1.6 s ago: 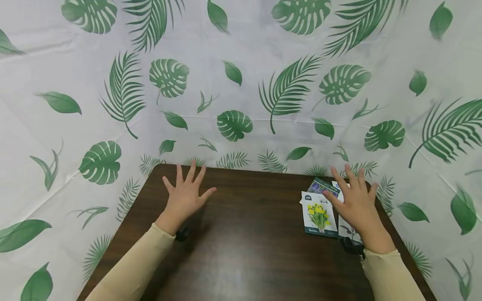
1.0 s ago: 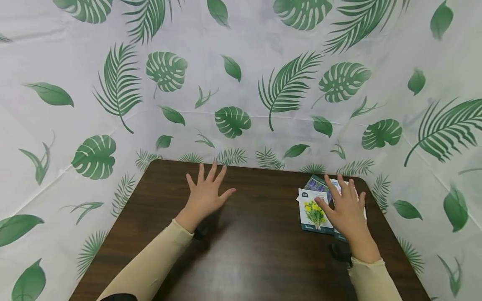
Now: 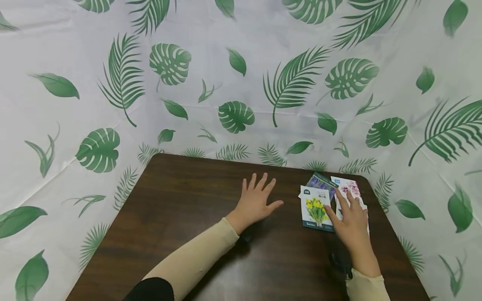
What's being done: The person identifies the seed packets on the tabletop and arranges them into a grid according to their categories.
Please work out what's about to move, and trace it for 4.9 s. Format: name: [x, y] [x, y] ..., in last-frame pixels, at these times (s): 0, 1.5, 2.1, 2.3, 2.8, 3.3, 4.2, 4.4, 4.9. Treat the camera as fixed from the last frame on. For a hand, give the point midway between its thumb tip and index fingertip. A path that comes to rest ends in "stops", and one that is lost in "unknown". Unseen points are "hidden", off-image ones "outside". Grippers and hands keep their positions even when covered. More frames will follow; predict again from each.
yellow flower seed packet: [316, 208] [317, 207] [315, 207] [310, 207] [301, 206] [296, 207] [278, 204] [273, 205] [262, 204]
left hand: [281, 190] [320, 221] [318, 221] [315, 220] [306, 221] [303, 220] [287, 217] [283, 217] [271, 216]
right hand: [333, 197] [341, 210] [336, 215] [337, 215] [340, 218] [338, 217] stops

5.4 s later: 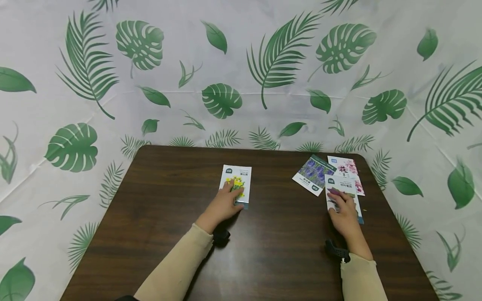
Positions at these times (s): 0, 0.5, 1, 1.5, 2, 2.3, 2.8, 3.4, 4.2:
yellow flower seed packet: [234, 186] [213, 180] [204, 170] stops
magenta leaf seed packet: [343, 198] [343, 198] [343, 198] [343, 198] [343, 198] [343, 198] [340, 198] [329, 196] [307, 197]
left hand: [246, 197] [226, 189] [213, 178] stops
right hand: [332, 202] [332, 202] [332, 202] [332, 202] [332, 202] [332, 201] [331, 203] [323, 202] [305, 206]

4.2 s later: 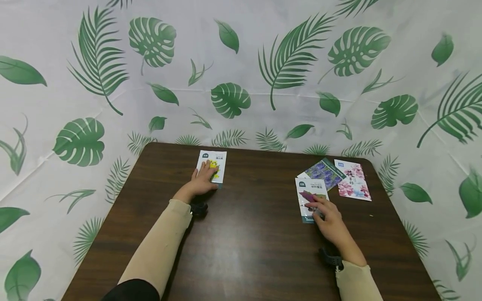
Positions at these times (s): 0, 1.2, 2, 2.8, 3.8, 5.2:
magenta leaf seed packet: [313, 200] [290, 197] [279, 188] [266, 179] [259, 169] [260, 168]
right hand: [312, 209] [287, 208] [277, 199] [264, 189] [260, 179] [268, 176]

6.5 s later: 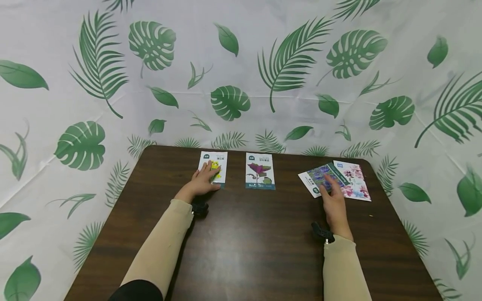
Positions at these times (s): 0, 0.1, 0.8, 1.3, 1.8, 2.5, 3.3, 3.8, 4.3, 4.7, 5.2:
blue-violet flower seed packet: [324, 179] [323, 179] [324, 179] [316, 181] [314, 184] [312, 189] [305, 197] [302, 199] [298, 207] [292, 214] [286, 217]
right hand: [325, 180] [323, 180] [312, 187] [312, 190] [311, 191] [310, 190] [304, 194] [303, 196] [299, 204] [292, 210] [285, 214]

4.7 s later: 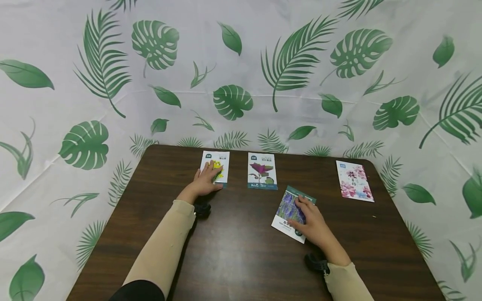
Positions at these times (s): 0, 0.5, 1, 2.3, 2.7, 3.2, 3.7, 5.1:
blue-violet flower seed packet: [294, 214] [288, 218] [276, 221] [224, 221] [217, 220] [211, 222] [206, 221] [206, 221]
right hand: [294, 210] [288, 214] [276, 218] [224, 223] [222, 223] [219, 223] [218, 223] [277, 183]

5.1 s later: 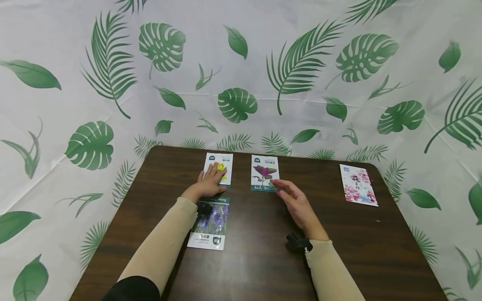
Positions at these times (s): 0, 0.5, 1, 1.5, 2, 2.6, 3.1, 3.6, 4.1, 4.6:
pink blossom seed packet: [359, 185] [359, 185] [357, 185] [358, 185] [357, 184] [352, 186] [344, 190] [334, 197] [325, 204] [313, 209]
right hand: [281, 186] [328, 171] [356, 174] [356, 184] [355, 183] [350, 185] [340, 189] [331, 195] [319, 200] [312, 207]

